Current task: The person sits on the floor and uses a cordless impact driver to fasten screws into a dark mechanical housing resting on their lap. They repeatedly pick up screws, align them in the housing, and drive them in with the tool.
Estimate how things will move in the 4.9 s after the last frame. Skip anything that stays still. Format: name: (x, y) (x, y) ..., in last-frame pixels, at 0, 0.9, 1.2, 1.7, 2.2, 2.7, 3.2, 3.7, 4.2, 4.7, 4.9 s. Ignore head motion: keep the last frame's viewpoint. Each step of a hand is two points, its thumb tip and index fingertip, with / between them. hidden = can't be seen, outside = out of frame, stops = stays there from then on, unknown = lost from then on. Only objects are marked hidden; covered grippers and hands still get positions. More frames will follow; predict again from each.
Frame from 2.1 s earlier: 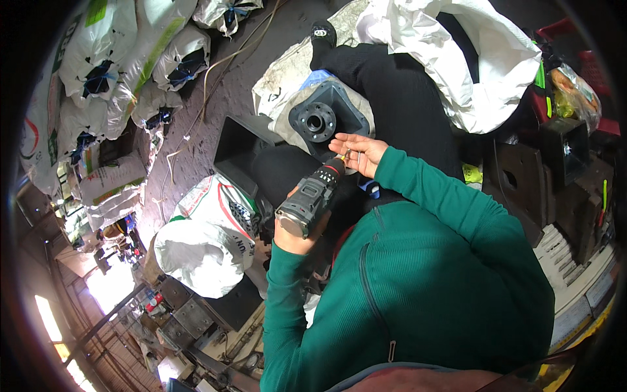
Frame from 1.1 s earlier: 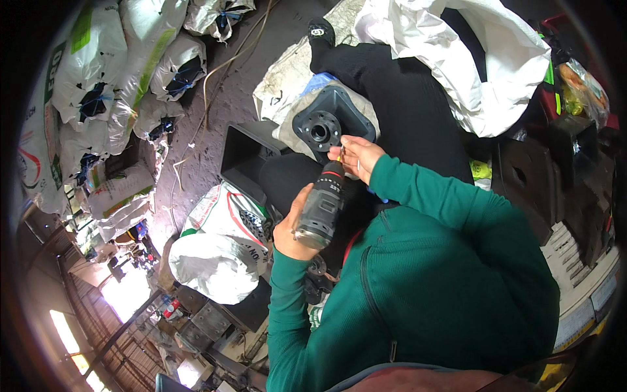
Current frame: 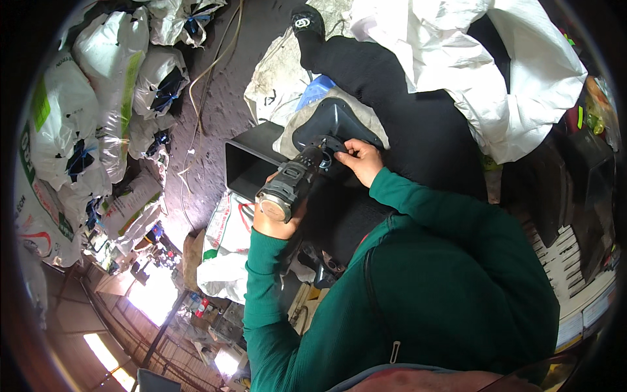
cordless impact driver: (291, 183) (362, 244) stops
dark square horn housing: (333, 132) (308, 134) (278, 271) (339, 265) hidden hidden hidden hidden hidden hidden hidden
dark square horn housing: hidden hidden hidden hidden (239, 235) (260, 239) (200, 281) (339, 136) (336, 151) (335, 146) (335, 146)
round black flange with holes: hidden hidden hidden hidden hidden hidden hidden hidden hidden (555, 62) (337, 154)
left hand: (302, 203)/(290, 179) (371, 263)/(355, 236) (290, 286)/(289, 275) (331, 276)/(337, 276) (249, 236)/(244, 237) (259, 217)/(253, 217) (227, 229)/(220, 229) (296, 141)/(295, 137) (340, 177)/(322, 160) (316, 200)/(299, 188) (334, 243)/(321, 227)
right hand: (336, 156)/(341, 151) (335, 139)/(336, 127) (293, 258)/(291, 250) (344, 129)/(339, 121) (365, 104)/(365, 97) (363, 105)/(359, 102) (477, 33)/(480, 34) (460, 39)/(461, 35) (472, 26)/(475, 25) (546, 48)/(543, 44) (381, 162)/(380, 148)

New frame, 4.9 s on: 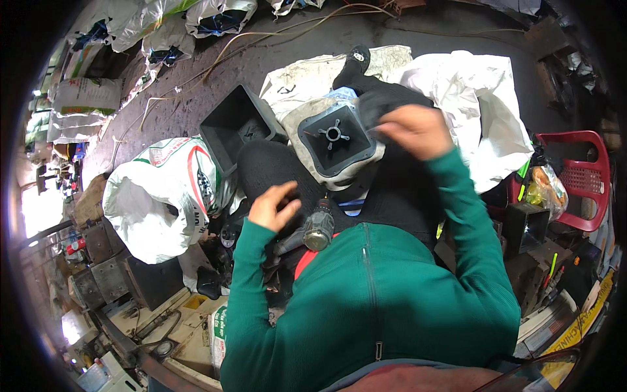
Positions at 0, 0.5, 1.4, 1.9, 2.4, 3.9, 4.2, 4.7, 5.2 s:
cordless impact driver: (313, 231) (313, 232) (292, 202) (287, 206) (281, 210) (265, 176) (265, 151) (264, 135) (259, 134)
round black flange with holes: (372, 111) (333, 131) (335, 133) (335, 133) (335, 133) (329, 134) (323, 138) (320, 132) (315, 135)
small silver screw: hidden hidden (354, 155) (344, 161) (337, 169) hidden hidden hidden hidden
left hand: (297, 205)/(293, 184) (312, 245)/(313, 210) (317, 222)/(303, 181) (311, 228)/(300, 192) (301, 233)/(293, 200) (290, 194)/(284, 163) (283, 170)/(272, 153) (282, 153)/(275, 133) (275, 152)/(266, 137)
right hand: (397, 133)/(399, 126) (337, 142)/(338, 137) (372, 125)/(341, 120) (356, 143)/(333, 146) (343, 163)/(332, 152) (353, 134)/(354, 127) (333, 133)/(336, 132) (330, 125)/(329, 126) (322, 127)/(323, 128)

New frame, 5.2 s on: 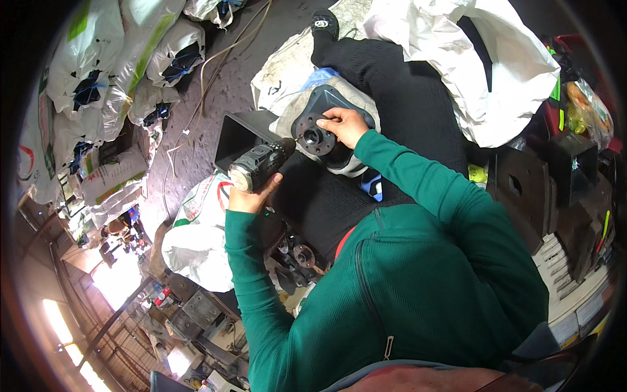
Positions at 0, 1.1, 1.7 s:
cordless impact driver: (260, 165) (270, 165) (233, 168)
dark square horn housing: (333, 122) (321, 125) (338, 126)
left hand: (278, 180)/(265, 168) (285, 182)/(267, 169) (244, 186)/(246, 180)
right hand: (318, 123)/(321, 121) (322, 128)/(326, 121) (327, 121)/(332, 110)

